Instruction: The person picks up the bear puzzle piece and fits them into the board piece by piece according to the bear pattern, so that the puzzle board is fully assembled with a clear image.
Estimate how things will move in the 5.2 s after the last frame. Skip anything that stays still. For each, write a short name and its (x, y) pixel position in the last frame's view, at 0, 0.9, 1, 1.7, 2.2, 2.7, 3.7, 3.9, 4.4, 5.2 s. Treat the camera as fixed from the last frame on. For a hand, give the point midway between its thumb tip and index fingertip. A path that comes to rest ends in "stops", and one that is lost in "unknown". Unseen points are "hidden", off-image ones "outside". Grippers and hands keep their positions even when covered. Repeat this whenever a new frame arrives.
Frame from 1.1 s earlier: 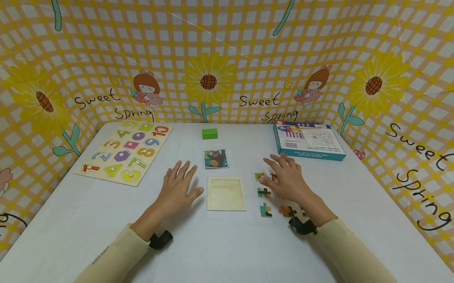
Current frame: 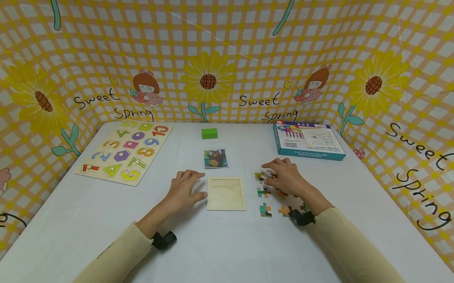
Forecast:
green corner puzzle piece: (260, 177) (260, 177) (260, 177) (259, 176) (259, 176) (256, 176) (232, 177) (225, 181) (217, 184) (215, 183)
right hand: (274, 173) (274, 176) (274, 176) (273, 176) (274, 177) (272, 175) (248, 177) (241, 179) (233, 182) (231, 183)

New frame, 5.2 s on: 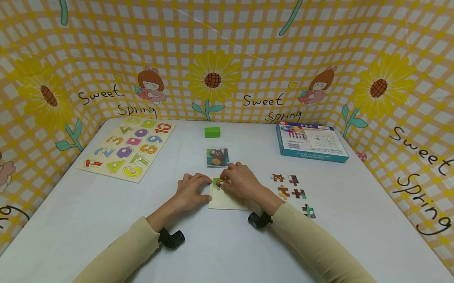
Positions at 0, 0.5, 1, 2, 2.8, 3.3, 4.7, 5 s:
right hand: (233, 182) (233, 183) (233, 182) (234, 182) (249, 175) (276, 172) (292, 178) (292, 178)

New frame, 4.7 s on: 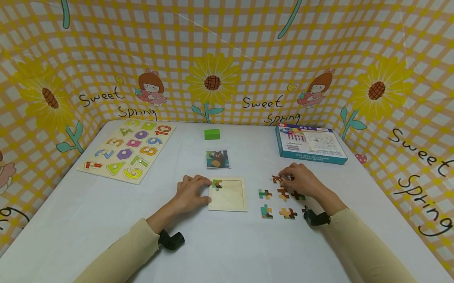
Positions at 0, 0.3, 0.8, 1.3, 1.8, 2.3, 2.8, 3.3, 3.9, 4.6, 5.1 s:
brown bear-face puzzle piece: (277, 180) (277, 180) (277, 180) (275, 177) (264, 179) (248, 181) (235, 181) (229, 184) stops
left hand: (224, 191) (224, 190) (224, 191) (224, 190) (224, 190) (224, 190) (224, 191) (224, 190) (224, 191) (225, 190) (233, 182)
right hand: (291, 179) (291, 179) (291, 180) (289, 176) (277, 178) (262, 181) (250, 182) (244, 183) stops

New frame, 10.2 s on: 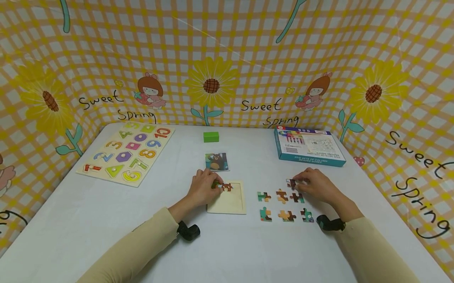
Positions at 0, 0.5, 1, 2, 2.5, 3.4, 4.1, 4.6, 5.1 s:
purple and brown corner puzzle piece: (292, 183) (286, 183) (272, 183) (241, 187) (237, 188) stops
left hand: (234, 186) (234, 186) (234, 186) (234, 186) (234, 186) (234, 187) (244, 186) stops
right hand: (306, 183) (300, 182) (286, 182) (256, 186) (252, 186) stops

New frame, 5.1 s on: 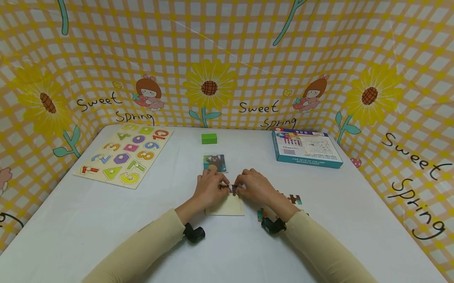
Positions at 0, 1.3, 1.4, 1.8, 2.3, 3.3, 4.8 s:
teal edge puzzle piece: hidden hidden hidden (259, 200) (261, 198) (261, 197) (220, 199)
left hand: (241, 187) (221, 198) stops
right hand: (248, 188) (249, 187) (251, 186) (267, 190) (274, 197) (274, 197) (235, 196)

